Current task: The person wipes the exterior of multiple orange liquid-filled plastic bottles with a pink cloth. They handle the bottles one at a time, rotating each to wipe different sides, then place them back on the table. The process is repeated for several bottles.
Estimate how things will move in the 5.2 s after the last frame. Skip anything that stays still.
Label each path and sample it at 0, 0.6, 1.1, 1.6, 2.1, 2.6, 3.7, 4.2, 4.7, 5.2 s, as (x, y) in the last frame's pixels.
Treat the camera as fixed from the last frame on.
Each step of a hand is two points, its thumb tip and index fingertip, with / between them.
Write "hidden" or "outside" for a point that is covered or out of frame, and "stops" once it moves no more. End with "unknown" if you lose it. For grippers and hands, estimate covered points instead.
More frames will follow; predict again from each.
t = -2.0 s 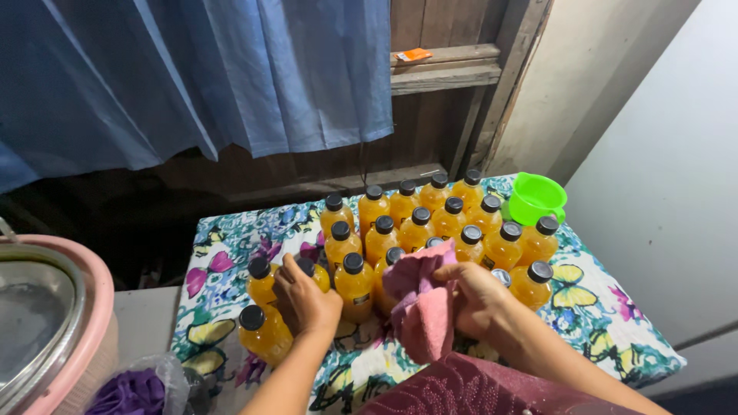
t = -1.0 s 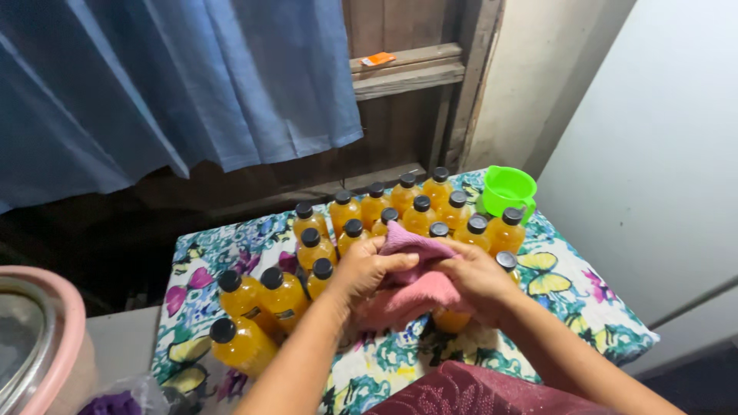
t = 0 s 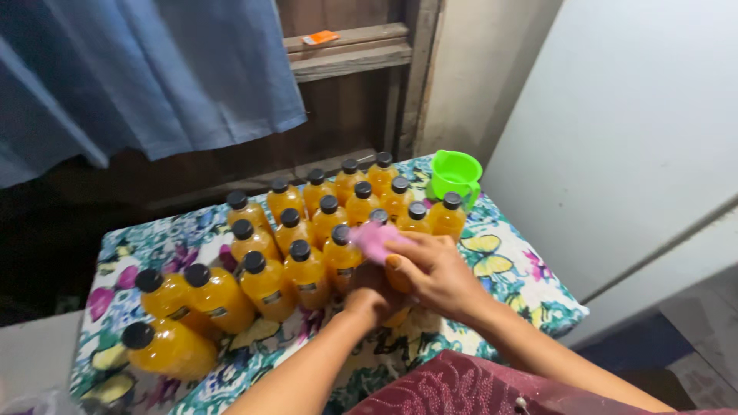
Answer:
pink cloth: (376, 240) (393, 308) (394, 273) (399, 302) (390, 236) (354, 342) (320, 321) (327, 316) (344, 298) (332, 272)
orange juice bottle with black cap: (398, 282) (345, 270) (331, 275) (337, 275) (307, 309) (156, 355) (160, 354) (117, 373) (112, 377) (112, 377)
orange juice bottle with black cap: (268, 286) (268, 286) (268, 286) (268, 286) (268, 286) (268, 286) (268, 286) (268, 286) (257, 290) (253, 300)
left hand: (416, 293)/(404, 270) (390, 257)/(352, 213) (384, 260)/(358, 208) (404, 249)/(361, 187) (386, 258)/(359, 200) (319, 280)/(294, 217) (247, 335)/(208, 309) (227, 319)/(186, 290) (267, 269)/(249, 250) (265, 260)/(251, 250)
right hand: (395, 262)/(388, 243) (391, 248)/(376, 270) (392, 209)/(367, 218) (406, 239)/(368, 248) (406, 199)/(378, 209) (324, 286)/(308, 304) (312, 288)/(290, 298) (317, 279)/(302, 294) (336, 265)/(316, 284) (332, 225)/(304, 235)

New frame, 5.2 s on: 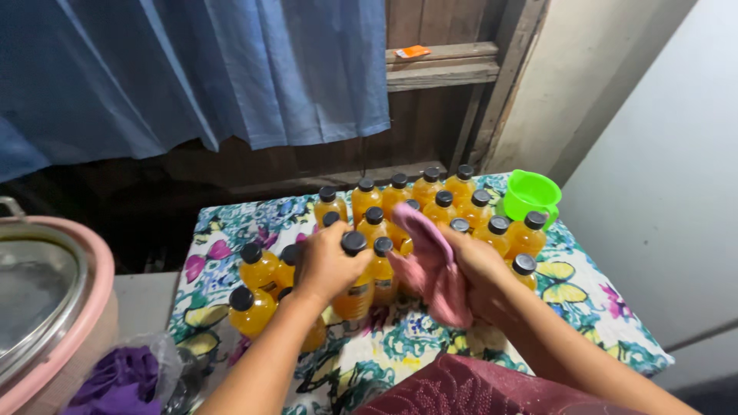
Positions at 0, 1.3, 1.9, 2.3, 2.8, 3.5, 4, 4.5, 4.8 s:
pink cloth: (431, 267) (428, 295) (413, 323) (441, 307) (439, 285) (445, 285) (466, 288) (473, 291) (438, 222)
orange juice bottle with black cap: (353, 282) (399, 243) (389, 247) (382, 276) (343, 278) stops
orange juice bottle with black cap: (383, 272) (383, 272) (383, 272) (383, 272) (383, 272) (383, 272) (382, 271) (388, 297) (438, 279)
left hand: (368, 248)/(354, 236) (423, 242)/(406, 192) (423, 243)/(406, 194) (412, 270)/(385, 223) (351, 283)/(340, 240) (338, 278)/(334, 236) (398, 267)/(391, 231) (401, 260)/(381, 249) (447, 246)/(427, 228)
right hand: (436, 223)/(408, 229) (439, 210)/(423, 251) (400, 257)/(368, 287) (416, 254)/(409, 270) (429, 242)/(424, 261) (439, 241)/(431, 261) (462, 237)/(454, 263) (473, 244)/(455, 259) (456, 224)/(436, 220)

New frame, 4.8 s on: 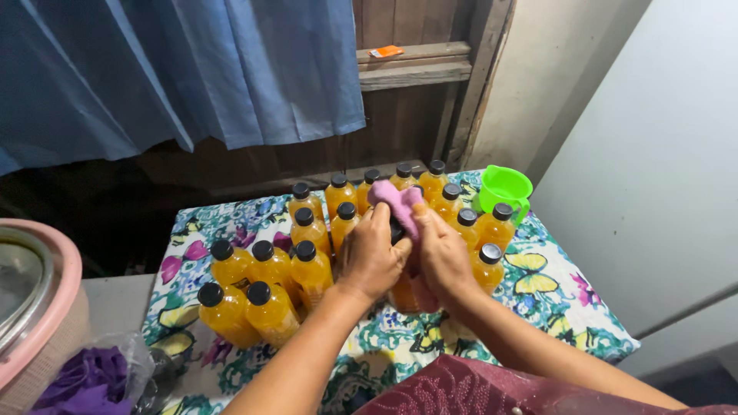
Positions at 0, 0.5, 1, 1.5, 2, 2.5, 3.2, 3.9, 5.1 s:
pink cloth: (404, 213) (445, 316) (430, 295) (441, 300) (444, 328) (435, 312) (428, 311) (409, 301) (363, 253)
orange juice bottle with black cap: (311, 274) (311, 274) (311, 274) (311, 274) (311, 274) (311, 274) (311, 274) (311, 274) (300, 262)
orange juice bottle with black cap: (400, 265) (423, 249) (390, 233) (411, 256) (396, 274) (327, 305) (318, 311) (309, 309) (309, 309)
orange juice bottle with black cap: (309, 232) (309, 232) (309, 232) (309, 232) (309, 232) (309, 232) (309, 232) (316, 233) (301, 209)
left hand: (412, 235)/(392, 219) (438, 196)/(413, 194) (411, 206)/(383, 185) (435, 248)/(419, 202) (427, 269)/(404, 223) (350, 299)/(320, 269) (328, 305)/(312, 274) (314, 231)/(316, 209) (297, 189)/(307, 174)
right hand: (421, 214)/(403, 211) (432, 254)/(400, 267) (422, 241)/(416, 243) (412, 227)/(392, 237) (410, 279)/(403, 295) (406, 271)/(408, 293) (403, 274)/(402, 294) (354, 268)/(371, 271) (300, 258)/(307, 240)

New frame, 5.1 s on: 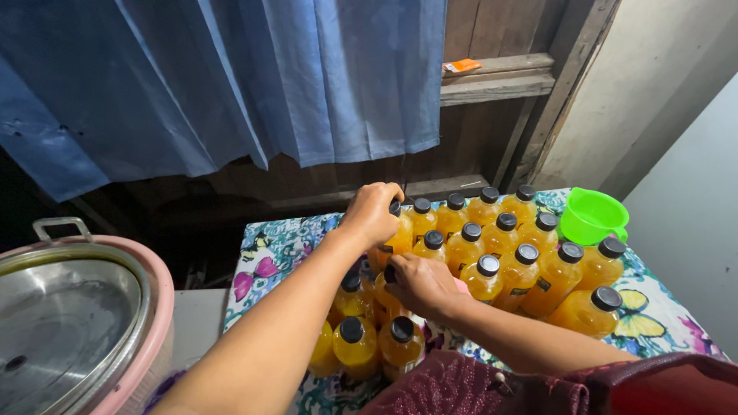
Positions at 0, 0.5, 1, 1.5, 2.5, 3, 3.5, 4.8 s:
pink cloth: (459, 288) (458, 288) (512, 217) (515, 307) hidden hidden hidden hidden
orange juice bottle with black cap: (392, 236) (404, 227) (473, 265) (497, 343) (487, 345) stops
left hand: (389, 215)/(399, 199) (408, 192)/(414, 177) (481, 204)/(482, 152) (517, 315)/(500, 273) (354, 283)/(360, 272) (360, 275)/(355, 265) (362, 280)/(359, 259) (377, 311)/(372, 293)
right hand: (389, 288)/(395, 269) (415, 242)/(428, 228) (479, 240)/(484, 198) (507, 329)/(507, 290) (426, 284)/(429, 276) (397, 280)/(392, 262) (400, 334)/(402, 301) (464, 315)/(474, 306)

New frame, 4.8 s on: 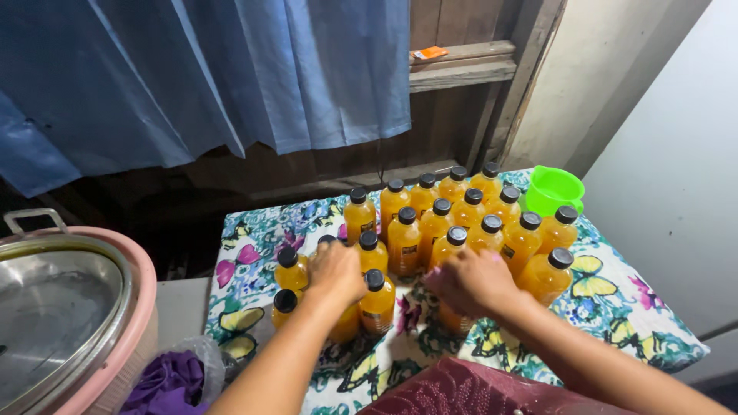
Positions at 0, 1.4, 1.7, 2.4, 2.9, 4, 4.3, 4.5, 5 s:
pink cloth: hidden (525, 237) (507, 285) (529, 309) (541, 243) (547, 305) (517, 245) (475, 261) (452, 308)
orange juice bottle with black cap: (459, 309) (497, 245) (497, 237) (527, 237) (516, 256) (523, 264) (478, 301) (428, 325) (317, 349)
left hand: (354, 281)/(350, 266) (528, 231)/(493, 202) (536, 230)/(496, 203) (571, 241)/(509, 199) (554, 255)/(509, 213) (543, 258)/(511, 213) (503, 296)/(466, 249) (455, 313)/(420, 277) (338, 348)/(306, 319)
right hand: (433, 278)/(442, 270) (510, 224)/(497, 206) (496, 240)/(474, 248) (495, 261)/(466, 273) (534, 166)/(495, 171) (501, 270)/(484, 262) (480, 223)/(480, 218) (448, 270)/(458, 260) (415, 337)/(449, 330)

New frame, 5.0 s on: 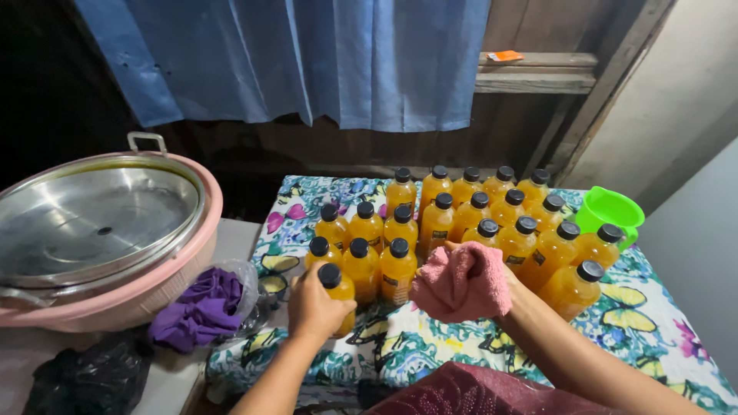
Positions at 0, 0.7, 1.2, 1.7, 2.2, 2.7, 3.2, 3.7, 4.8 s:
pink cloth: (461, 282) (430, 312) (527, 286) (579, 306) (549, 290) (484, 269) (481, 314) (482, 268) (465, 319)
orange juice bottle with black cap: (334, 297) (311, 306) stops
orange juice bottle with black cap: (570, 292) (570, 292) (536, 305) (561, 303) (501, 263) (471, 251) (468, 249) (439, 244) (379, 299)
left hand: (353, 303)/(330, 271) (334, 300)/(309, 274) (381, 254)/(363, 222) (492, 291)/(483, 269) (532, 296)/(497, 253) (472, 240)/(466, 226) (493, 270)/(472, 213) (464, 248)/(434, 197) (393, 300)/(377, 269)
right hand: (421, 301)/(454, 301) (389, 313)/(424, 326) (522, 252)/(528, 246) (569, 279)/(578, 265) (509, 240)/(506, 233) (473, 237)/(492, 192) (486, 258)/(441, 277) (474, 214)/(446, 222) (454, 284)/(441, 299)

